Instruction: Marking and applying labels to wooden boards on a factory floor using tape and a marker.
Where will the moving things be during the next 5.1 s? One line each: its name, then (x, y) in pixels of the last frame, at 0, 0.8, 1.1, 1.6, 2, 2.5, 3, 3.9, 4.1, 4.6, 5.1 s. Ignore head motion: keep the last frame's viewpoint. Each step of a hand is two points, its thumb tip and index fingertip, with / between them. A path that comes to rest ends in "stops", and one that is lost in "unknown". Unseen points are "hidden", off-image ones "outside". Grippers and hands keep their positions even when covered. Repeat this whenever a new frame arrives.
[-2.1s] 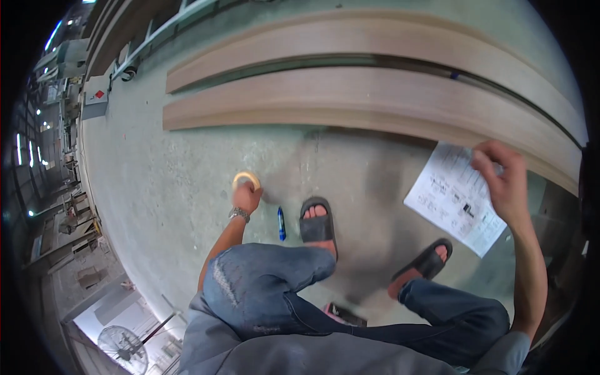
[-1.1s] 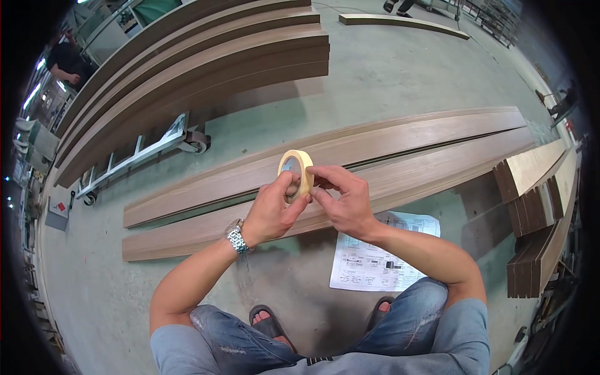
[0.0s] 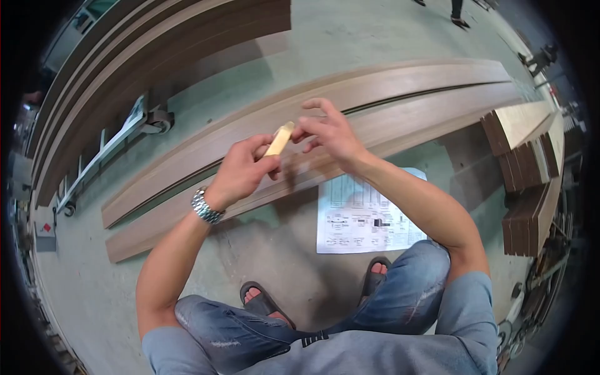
roll of yellow masking tape: (278, 142) (305, 152) (297, 156) (283, 162) (271, 168) (255, 154) (268, 133) hidden hidden hidden (152, 285)
left hand: (278, 159)/(280, 147) (309, 153)/(295, 146) (310, 151)/(296, 146) (310, 149)/(302, 142) (318, 162)/(316, 155) (261, 153)/(255, 139) (277, 142)/(273, 126) (289, 105)/(283, 104) (291, 107)/(287, 106) (305, 106)/(303, 96) (161, 285)/(154, 278)
right hand: (297, 122)/(295, 118) (328, 143)/(334, 144) (327, 144)/(334, 138) (324, 166)/(317, 147) (317, 171)/(313, 150) (339, 153)/(339, 131) (291, 120)/(294, 123) (324, 97)/(332, 81) (303, 123)/(299, 109) (300, 130)/(293, 110) (305, 134)/(301, 115)

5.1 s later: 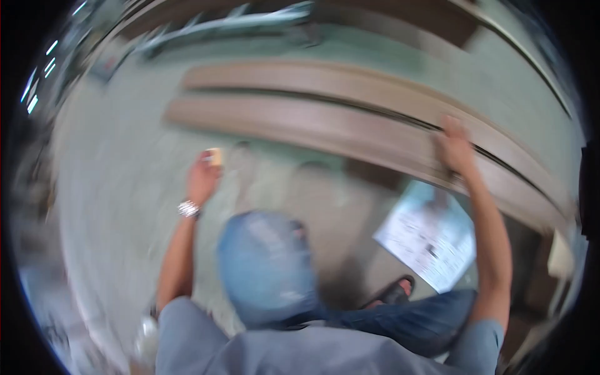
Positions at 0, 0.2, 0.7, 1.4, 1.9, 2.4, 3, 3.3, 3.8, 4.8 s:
roll of yellow masking tape: (214, 157) (213, 209) (219, 215) stops
blue marker pen: hidden (263, 240) (265, 236) (451, 180) (477, 177) (472, 177) (474, 178) (483, 186) (474, 178) (474, 179)
left hand: (221, 164)/(218, 154) (226, 212)/(219, 208) (272, 231)/(264, 227) (442, 133)/(428, 147) (371, 141)/(348, 134) (374, 137)/(349, 134) stops
right hand: (444, 142)/(448, 125) (452, 134)/(449, 118) (445, 157)/(442, 142) (450, 168)/(458, 154) (463, 166)/(466, 166) (460, 167)/(462, 167) (460, 167)/(462, 168) (469, 171)/(472, 172) (460, 169)/(463, 168) (460, 168)/(463, 168)

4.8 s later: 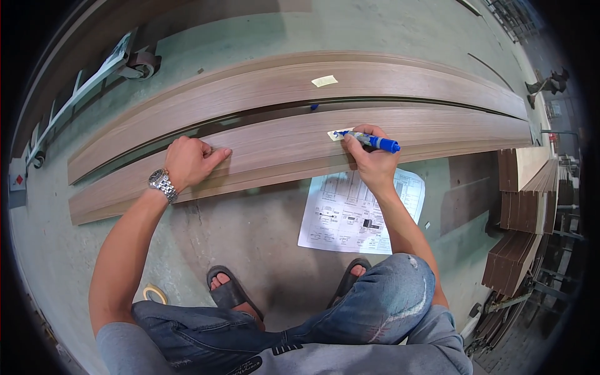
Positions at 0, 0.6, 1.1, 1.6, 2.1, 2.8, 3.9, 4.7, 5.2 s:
blue marker pen: (371, 141) (381, 140) (381, 141) (382, 141) (377, 140) (384, 140) (386, 141) (378, 142) (378, 142)
left hand: (226, 151)/(198, 166) (226, 151)/(198, 166) (226, 151)/(199, 165) (226, 151)/(199, 165) (226, 151)/(200, 165) (226, 151)/(200, 165) (263, 149)/(259, 141) (315, 138)/(317, 132) (316, 135)/(314, 127)
right hand: (346, 137)/(352, 132) (355, 134)/(361, 130) (358, 133)/(363, 131) (358, 132)/(364, 130) (354, 134)/(358, 133) (362, 130)/(365, 129) (372, 128)/(374, 117) stops

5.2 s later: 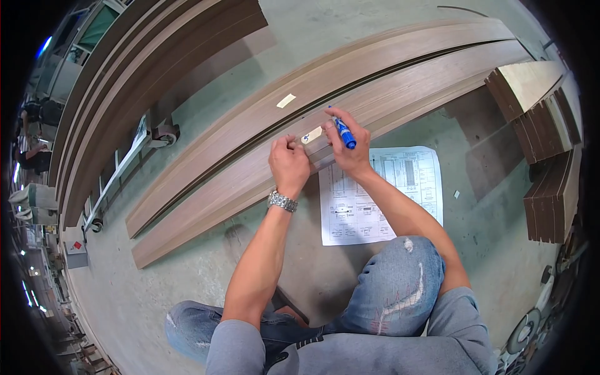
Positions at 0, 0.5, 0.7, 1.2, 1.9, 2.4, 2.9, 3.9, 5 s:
roll of yellow masking tape: (211, 314) (211, 314) (211, 314) (211, 314) (211, 314) (211, 314) (207, 313) (210, 198) (200, 219)
blue marker pen: (343, 130) (342, 133) (340, 132) (343, 132) (363, 107) (262, 102) (249, 173) (244, 164) (205, 187)
strip of masking tape: (311, 135) (314, 135) (310, 135) (314, 134) (226, 317) (249, 348) (252, 350) hidden hidden
left hand: (298, 146)/(295, 140) (301, 137)/(297, 141) (293, 134)/(293, 138) (306, 135)/(302, 138) (228, 318)/(228, 320) (259, 354)/(255, 352) (223, 308)/(221, 312) (230, 210)/(227, 198) (201, 195)/(204, 194)
right hand: (330, 124)/(329, 112) (329, 125)/(328, 112) (328, 125)/(328, 112) (330, 124)/(330, 111) (345, 106)/(341, 91) (249, 108)/(236, 94) (245, 180)/(234, 172) (243, 183)/(234, 166) (210, 198)/(192, 195)

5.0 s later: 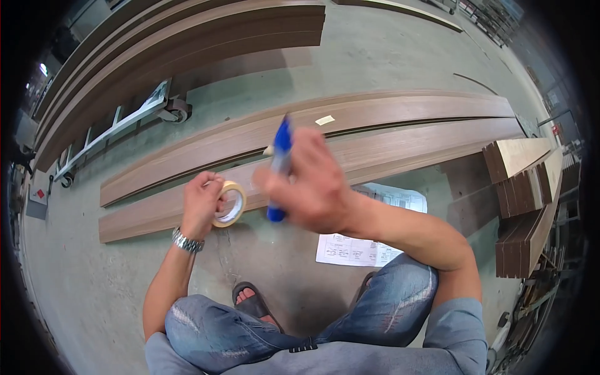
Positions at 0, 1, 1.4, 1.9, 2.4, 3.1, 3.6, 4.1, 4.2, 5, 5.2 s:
roll of yellow masking tape: (225, 203) (179, 289) (191, 282) (192, 282) (192, 282) (194, 281) (196, 287) stops
blue marker pen: (280, 169) (332, 149) (331, 146) (335, 141) (357, 142) (352, 142) (375, 139) (366, 139) (365, 148) (353, 159) (350, 156)
strip of masking tape: (269, 150) (313, 165) (316, 160) (319, 160) (324, 157) stops
left hand: (225, 179)/(227, 179) (191, 284)/(178, 274) (204, 285)/(188, 274) (203, 283)/(188, 274) (203, 282)/(187, 274) (202, 282)/(187, 275) (178, 265)/(167, 259) (319, 194)/(323, 163) (326, 190)/(328, 159) (296, 191)/(294, 160) (285, 192)/(281, 159)
right hand: (276, 181)/(268, 171) (318, 162)/(323, 147) (322, 160)/(327, 145) (324, 159)/(334, 140) (338, 151)/(358, 138) (322, 157)/(343, 137) (346, 151)/(368, 134) (354, 135)/(352, 134) (353, 142)/(351, 140) (338, 156)/(340, 151) (331, 157)/(336, 156)

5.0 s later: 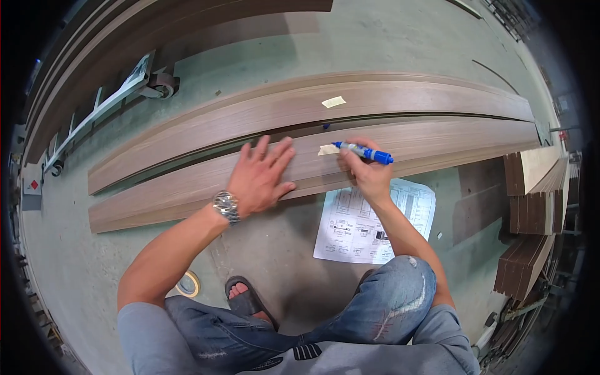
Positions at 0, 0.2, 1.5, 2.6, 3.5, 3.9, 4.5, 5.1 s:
blue marker pen: (364, 152) (361, 149) (355, 149) (364, 151) (372, 149) (374, 148) (380, 116) (360, 96)
left hand: (294, 184)/(293, 147) (281, 185)/(277, 145) stops
right hand: (347, 148)/(349, 140) (338, 147)/(343, 146) (335, 148)/(339, 146) (344, 148)/(347, 146) (349, 146)/(353, 146) (352, 145)/(356, 145) (355, 112)/(359, 109) (341, 98)/(345, 99)

